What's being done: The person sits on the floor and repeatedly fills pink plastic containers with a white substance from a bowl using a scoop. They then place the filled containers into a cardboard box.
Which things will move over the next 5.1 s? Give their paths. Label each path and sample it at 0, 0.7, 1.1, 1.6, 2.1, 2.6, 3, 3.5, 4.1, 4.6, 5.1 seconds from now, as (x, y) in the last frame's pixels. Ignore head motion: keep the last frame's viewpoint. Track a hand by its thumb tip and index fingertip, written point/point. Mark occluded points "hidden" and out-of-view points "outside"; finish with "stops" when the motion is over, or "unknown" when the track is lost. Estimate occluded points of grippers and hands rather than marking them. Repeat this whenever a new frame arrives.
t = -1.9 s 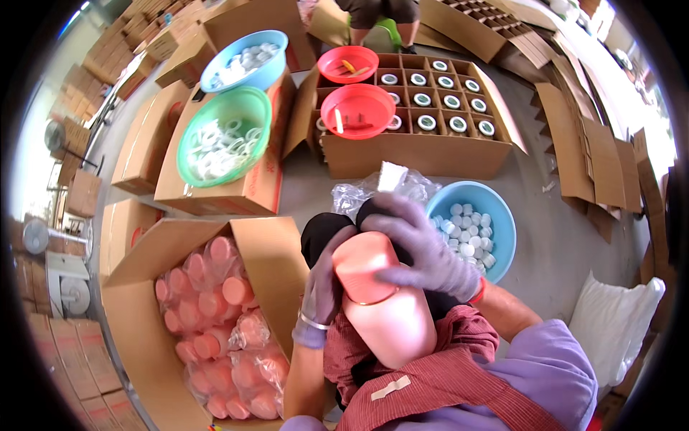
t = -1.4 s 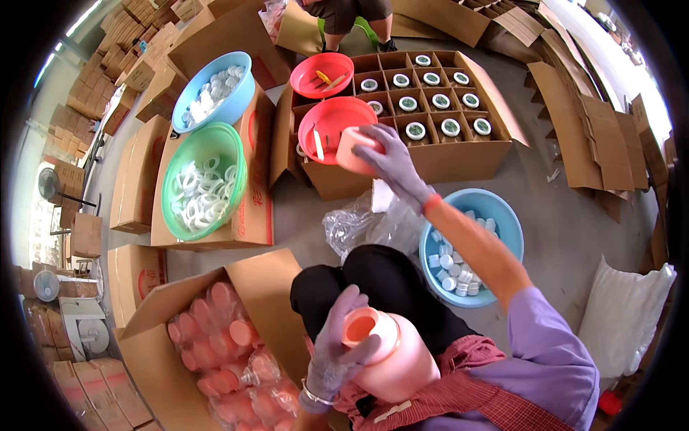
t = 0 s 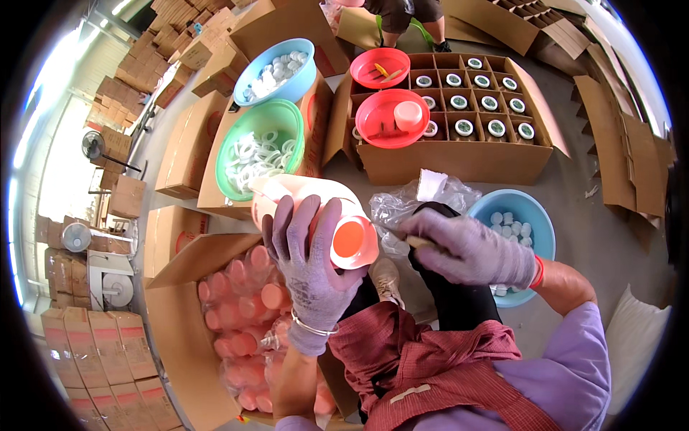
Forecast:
pink thermos body with handle: (312, 213) (287, 214) (299, 208) (343, 204) (339, 205) (345, 211) (332, 209) (413, 335) (422, 343) (420, 303) (420, 303)
knife with pale wrapped handle: (415, 241) (378, 271) (402, 309) (389, 313) (410, 302) (439, 251) (399, 135) (391, 122) stops
pink thermos base with black center: hidden hidden hidden hidden hidden hidden (382, 177) (383, 291) (412, 288) (365, 214) (411, 159)
left hand: (361, 250)/(336, 206) (354, 250)/(338, 229) (372, 269)/(325, 231) (379, 270)/(332, 228) (371, 263)/(335, 225) (364, 236)/(320, 197) (280, 249)/(267, 228) (351, 275)/(357, 255) (342, 304)/(361, 271) (312, 218)/(354, 202) (387, 214)/(388, 188)
right hand: (420, 250)/(408, 232) (384, 276)/(392, 292) (368, 292)/(363, 312) (372, 276)/(359, 296) (381, 268)/(377, 295) (407, 231)/(408, 244) (387, 124)/(391, 124) (401, 322)/(394, 306) (452, 313)/(434, 253) (388, 229)/(382, 170) (423, 154)/(418, 144)

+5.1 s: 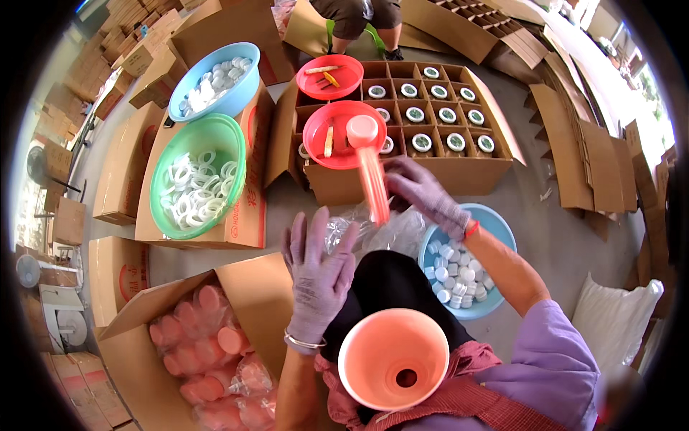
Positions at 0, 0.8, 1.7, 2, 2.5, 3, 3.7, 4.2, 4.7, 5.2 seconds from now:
pink thermos body with handle: (394, 360) (394, 360) (394, 360) (400, 362) (334, 382) (318, 379) (422, 354) (418, 365) (417, 387) (423, 388)
pink thermos base with black center: (372, 185) (433, 144) (433, 144) (433, 144) (433, 144) (433, 144) (441, 145) (392, 205) (390, 338) (411, 344)
silver glass thermos liner: (305, 151) (306, 155) (329, 220) (358, 330) (382, 374) (346, 367) (413, 342) (412, 357) hidden hidden
left hand: (351, 256)/(353, 227) (369, 171)/(368, 173) (266, 211)/(307, 181) (321, 337)/(300, 268) (320, 396)/(299, 377) (318, 384)/(304, 368) (397, 344)/(381, 330) (424, 267)/(392, 201) (394, 384)/(391, 326) (392, 371)/(392, 339)
right hand: (388, 181)/(379, 168) (310, 157)/(305, 147) (388, 303)/(344, 203) (472, 348)/(451, 301) (415, 416)/(367, 366) (367, 415)/(354, 363) (439, 151)/(423, 135) (388, 229)/(383, 191) (400, 268)/(383, 260) (392, 341)/(365, 322)

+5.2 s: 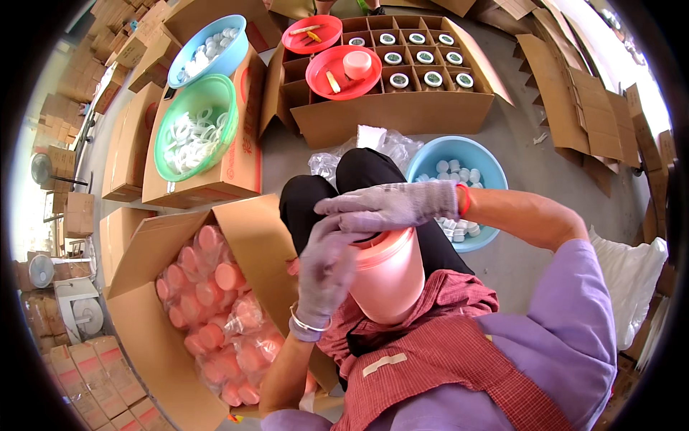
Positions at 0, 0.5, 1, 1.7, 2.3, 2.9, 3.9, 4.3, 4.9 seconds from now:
pink thermos body with handle: (385, 278) (403, 303) (407, 278) (378, 219) (314, 193) (275, 266) (292, 222) (282, 222) (270, 234)
pink thermos base with black center: (377, 239) (424, 294) (457, 250) (446, 168) (349, 135) (281, 235) (331, 174) (279, 161) (220, 186)
red tightening tool: hidden hidden (352, 85) (352, 85) (352, 85) (343, 96) (326, 132) (320, 76) (356, 81)
left hand: (350, 255)/(352, 226) (398, 264)/(404, 253) (354, 254)/(365, 249) (307, 194)/(321, 192) (246, 216)/(244, 203) (228, 251)/(237, 246) (233, 220)/(243, 213) (229, 244)/(218, 219) (253, 252)/(250, 236)
right hand: (357, 236)/(332, 219) (411, 312)/(383, 283) (431, 251)/(401, 211) (425, 154)/(396, 113) (324, 153)/(298, 127) (351, 94)/(350, 89) (329, 164)/(338, 171) (322, 95)/(329, 101) (424, 214)/(424, 206)

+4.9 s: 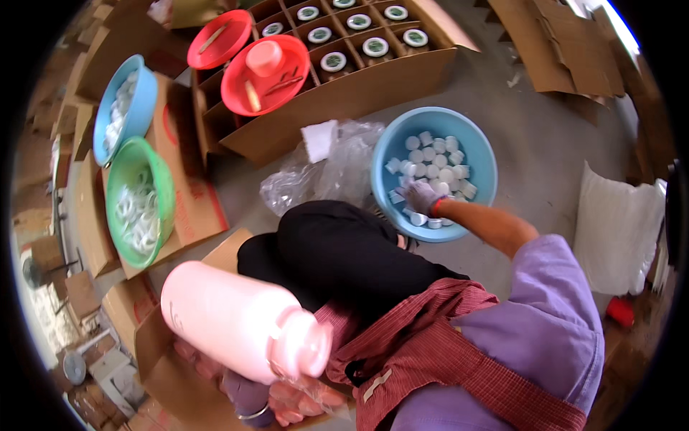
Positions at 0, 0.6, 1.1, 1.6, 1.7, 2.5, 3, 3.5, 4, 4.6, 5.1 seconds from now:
pink thermos body with handle: (242, 321) (231, 304) (200, 284) (197, 228) (201, 228) (168, 273) (185, 243) (174, 252) (375, 316) (375, 322) (375, 322)
pink thermos cup lid: (264, 58) (264, 58) (264, 58) (274, 51) (275, 53) (209, 207) (260, 197) (215, 190) (316, 289) (321, 292) (321, 292)
pink thermos base with black center: (175, 293) hidden hidden hidden hidden (137, 348) (148, 300) (154, 322) hidden hidden hidden
white thermos stopper: (407, 190) (286, 318) (246, 284) (222, 175) (225, 177) hidden hidden hidden hidden hidden hidden
left hand: (235, 338)/(227, 318) (254, 361)/(252, 346) (233, 342)/(218, 318) (201, 267)/(196, 250) (204, 268)/(200, 250) (198, 331)/(188, 312) (204, 323)/(191, 305) (214, 338)/(200, 307) (205, 345)/(202, 347) (180, 404)/(174, 391) (150, 356)/(133, 339)
right hand: (405, 200)/(402, 190) (312, 319)/(266, 325) (229, 315)/(203, 256) (262, 70)/(266, 36) (266, 72)/(260, 41) (193, 242)/(179, 164) (243, 243)/(191, 195) (250, 252)/(173, 259) (288, 356)/(279, 284) (223, 295)/(196, 278) (162, 264)/(168, 260)

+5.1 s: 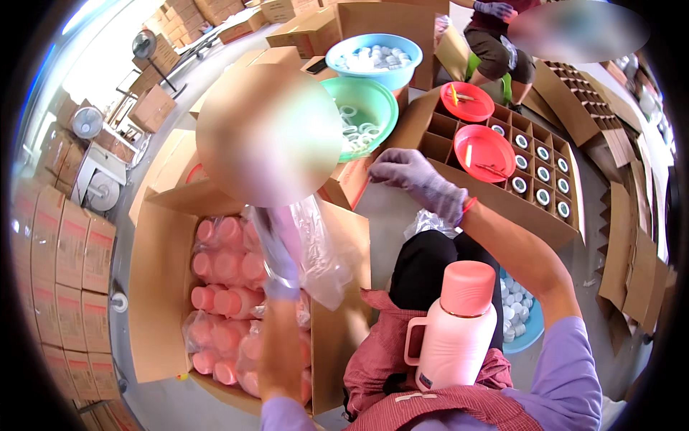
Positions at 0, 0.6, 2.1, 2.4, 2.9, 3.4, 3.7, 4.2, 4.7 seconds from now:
pink thermos body with handle: (452, 345) (452, 345) (417, 344) (231, 324) (284, 314) stops
pink thermos cup lid: (467, 288) (467, 288) (381, 295) (283, 279) (290, 310) stops
clear plastic bag: (314, 250) (349, 222) (415, 336) (230, 325) (287, 314) stops
pink thermos body with handle: (244, 304) (244, 304) (244, 304) (244, 304) (244, 304) (235, 310) (236, 305) (318, 332) (474, 350)
pink thermos cup lid: (227, 303) (227, 303) (227, 303) (227, 303) (227, 303) (225, 305) (220, 301) (221, 274) (505, 285)
left hand: (281, 194)/(267, 168) (351, 196)/(346, 182) (375, 365)/(380, 347) (247, 353)/(246, 345) (245, 316)/(241, 311) (212, 304)/(211, 304) (215, 289)/(213, 289) (200, 265)/(219, 245) (456, 279)/(448, 248)
right hand: (372, 170)/(372, 174) (402, 236)/(394, 193) (473, 375)/(473, 369) (338, 326)/(329, 316) (409, 284)/(397, 274) (404, 285)/(396, 277) (396, 290)/(393, 281) (265, 347)/(245, 219) (464, 316)/(483, 258)

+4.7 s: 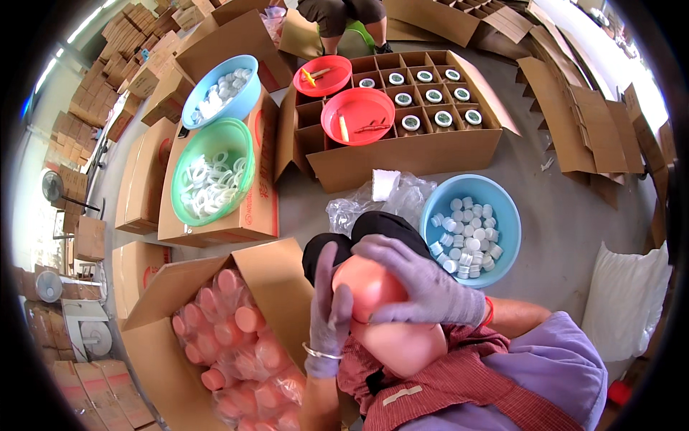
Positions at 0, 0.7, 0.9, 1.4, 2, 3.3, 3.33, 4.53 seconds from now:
knife with pale wrapped handle: (343, 128) (343, 128) (342, 119) (378, 151) (431, 281) (443, 317) (440, 318) (375, 268)
pink thermos body with handle: (403, 339) (384, 293) (386, 286) (338, 259) (343, 229) (344, 232) (347, 231) (332, 226)
pink thermos cup lid: (368, 287) (370, 102) stops
left hand: (341, 284)/(331, 251) (377, 306)/(358, 269) (382, 305)/(363, 265) (341, 284)/(294, 223) (390, 277)/(396, 247) (389, 281)/(366, 273) (390, 281)/(367, 273) (360, 258)/(314, 235)
right hand: (373, 313)/(362, 248) (346, 120)/(344, 116) (342, 135)/(343, 134) (384, 162)/(376, 166) (440, 295)/(433, 282) (418, 327)/(402, 335) (412, 322)/(397, 332) (382, 272)/(389, 271)

